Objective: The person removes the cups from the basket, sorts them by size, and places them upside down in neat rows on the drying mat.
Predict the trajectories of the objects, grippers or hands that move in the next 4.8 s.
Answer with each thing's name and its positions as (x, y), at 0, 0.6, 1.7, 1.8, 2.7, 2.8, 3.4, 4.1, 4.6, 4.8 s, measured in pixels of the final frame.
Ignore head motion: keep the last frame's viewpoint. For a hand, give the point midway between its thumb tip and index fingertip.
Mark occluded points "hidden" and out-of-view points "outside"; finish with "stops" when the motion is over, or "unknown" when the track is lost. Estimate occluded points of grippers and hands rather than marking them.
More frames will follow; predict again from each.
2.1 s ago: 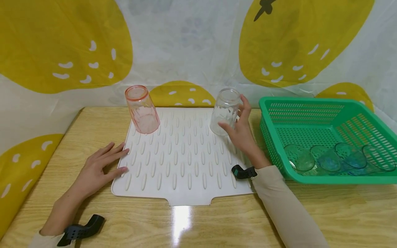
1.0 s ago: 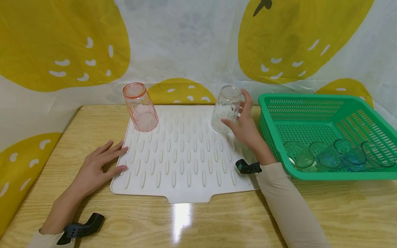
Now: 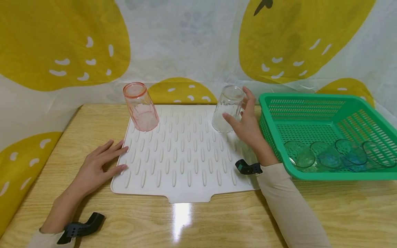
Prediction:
right hand: (238, 100) (235, 97) (237, 96) (239, 97) (291, 126) (292, 130) (299, 144) (292, 149) (290, 154) (291, 153)

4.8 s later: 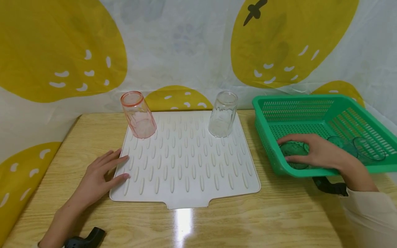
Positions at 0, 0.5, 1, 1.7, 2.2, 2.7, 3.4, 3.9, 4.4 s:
small green glass: (294, 154) (292, 147) (292, 143) (292, 139) (292, 136) (291, 131) (277, 132) (239, 140) (218, 145)
green plastic basket: (323, 135) (322, 129) (322, 126) stops
left hand: (131, 168) (131, 168) (131, 168) (131, 167) (130, 166) (130, 161) (151, 159) (162, 165) (178, 162)
right hand: (286, 152) (286, 148) (286, 145) (291, 145) (291, 138) (302, 132) (292, 130) (255, 139) (236, 144)

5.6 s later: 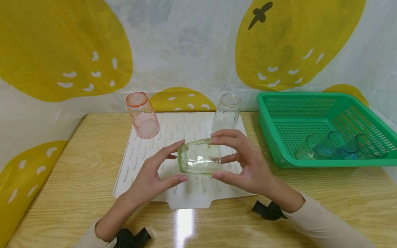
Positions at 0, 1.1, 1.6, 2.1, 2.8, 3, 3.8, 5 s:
small green glass: (200, 157) (194, 166) (190, 171) (188, 174) (188, 167) (188, 162) (173, 149) (133, 138)
left hand: (189, 160) (186, 167) (188, 170) (191, 173) (187, 165) (174, 160) (134, 164) (127, 177)
right hand: (217, 158) (207, 162) (197, 175) (194, 182) (196, 176) (196, 171) (181, 157) (137, 143)

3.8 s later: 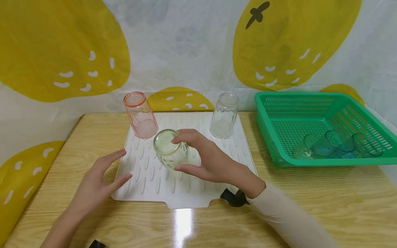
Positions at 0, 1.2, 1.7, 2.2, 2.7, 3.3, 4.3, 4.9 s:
small green glass: (171, 149) (130, 138) (126, 138) (132, 142) (134, 147) (134, 150) (130, 154) (129, 155)
left hand: (132, 164) (125, 177) stops
right hand: (179, 157) (135, 143) (130, 141) (135, 144) (138, 148) (139, 151) (134, 154) (135, 146)

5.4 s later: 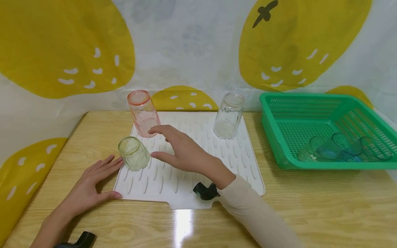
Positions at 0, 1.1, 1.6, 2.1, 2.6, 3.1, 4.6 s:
left hand: (125, 180) (120, 189) (132, 200) (159, 194) (182, 186) (194, 182) (215, 162)
right hand: (153, 144) (205, 149) (240, 143) (266, 140) (287, 137) (300, 135) (314, 144)

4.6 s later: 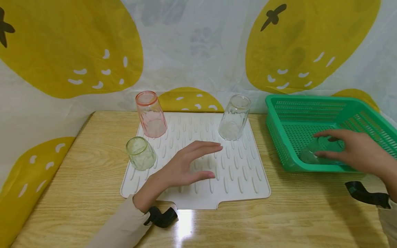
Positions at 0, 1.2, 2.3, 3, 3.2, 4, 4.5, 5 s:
small green glass: (315, 152) (312, 126) (277, 138) (273, 140) (265, 141) (240, 148) (230, 151) (229, 155)
left hand: (222, 163) (249, 145) (265, 137) (261, 139) (256, 140) (234, 146) (223, 148) (226, 152)
right hand: (320, 147) (332, 122) (290, 137) (289, 136) (282, 137) (253, 148) (238, 155) (230, 162)

